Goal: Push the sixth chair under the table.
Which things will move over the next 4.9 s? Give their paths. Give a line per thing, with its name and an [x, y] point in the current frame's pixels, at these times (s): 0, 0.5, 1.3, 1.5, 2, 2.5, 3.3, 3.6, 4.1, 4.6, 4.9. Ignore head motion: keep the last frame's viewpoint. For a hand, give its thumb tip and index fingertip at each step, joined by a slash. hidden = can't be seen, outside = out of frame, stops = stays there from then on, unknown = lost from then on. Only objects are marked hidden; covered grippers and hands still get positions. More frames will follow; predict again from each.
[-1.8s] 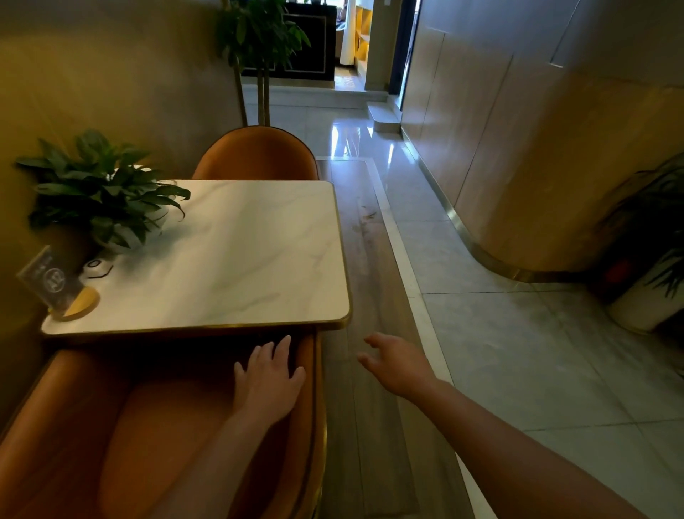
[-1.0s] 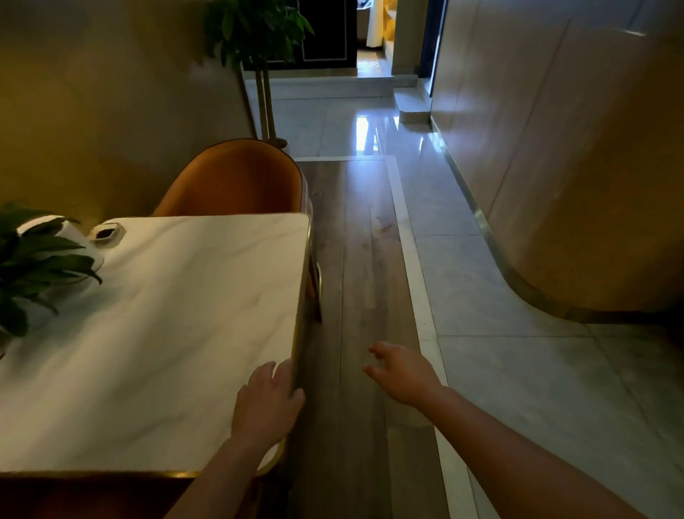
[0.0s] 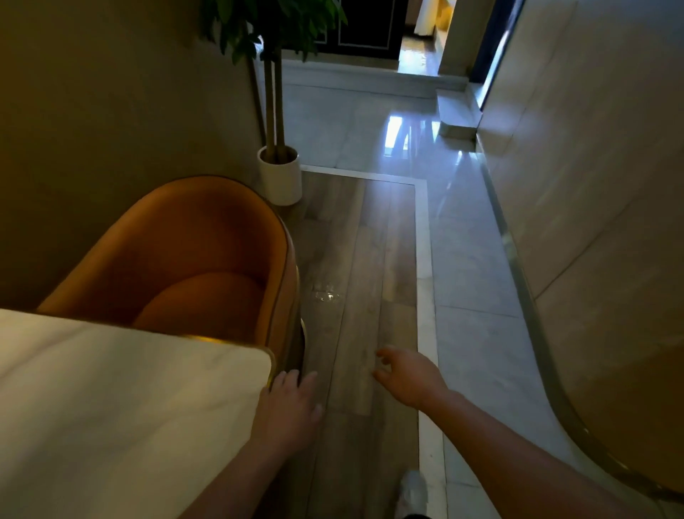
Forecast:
orange leather armchair: [190, 280] [190, 280] [190, 280] [190, 280] [190, 280] [190, 280] [206, 254] stops
left hand: [322, 397]/[313, 362] [321, 271]/[305, 258] [267, 181]/[250, 182] [248, 170]/[231, 176] [230, 175]/[218, 194] [219, 189]/[219, 203] [217, 184]/[224, 192] unknown
right hand: [372, 367]/[375, 348] [352, 237]/[350, 233] [280, 160]/[275, 161] [255, 153]/[253, 157] [210, 164]/[203, 171] [202, 188]/[203, 194] [205, 187]/[201, 187] unknown

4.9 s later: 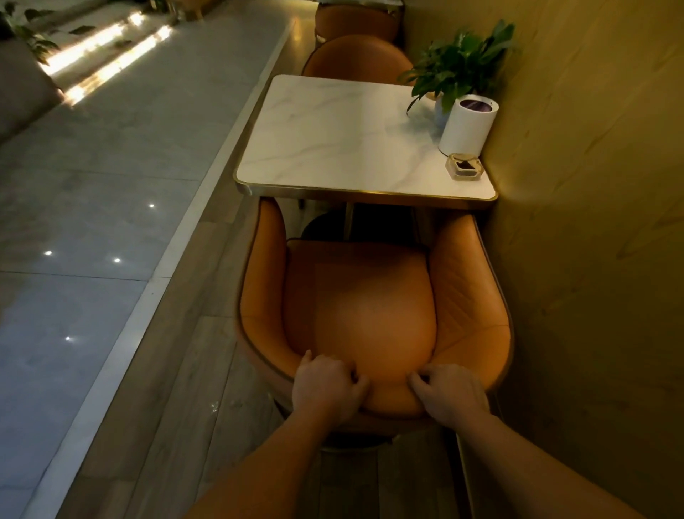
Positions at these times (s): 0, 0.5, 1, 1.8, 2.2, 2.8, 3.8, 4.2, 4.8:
orange leather armchair: [369, 319] [365, 327] [373, 333] [376, 327] [373, 326] [371, 326] [374, 324] [373, 326] [373, 331]
left hand: [368, 367]/[350, 389] [366, 367]/[347, 391] [366, 361]/[348, 387] [367, 361]/[345, 374] [363, 360]/[342, 374] [367, 358]/[345, 365] [374, 362]/[353, 364] [372, 363]/[351, 366] [369, 360]/[347, 372]
right hand: [407, 367]/[419, 383] [408, 365]/[419, 382] [409, 358]/[419, 374] [409, 355]/[424, 378] [403, 359]/[422, 386] [401, 354]/[420, 378] [405, 353]/[424, 377] [405, 353]/[419, 373] [405, 352]/[414, 362]

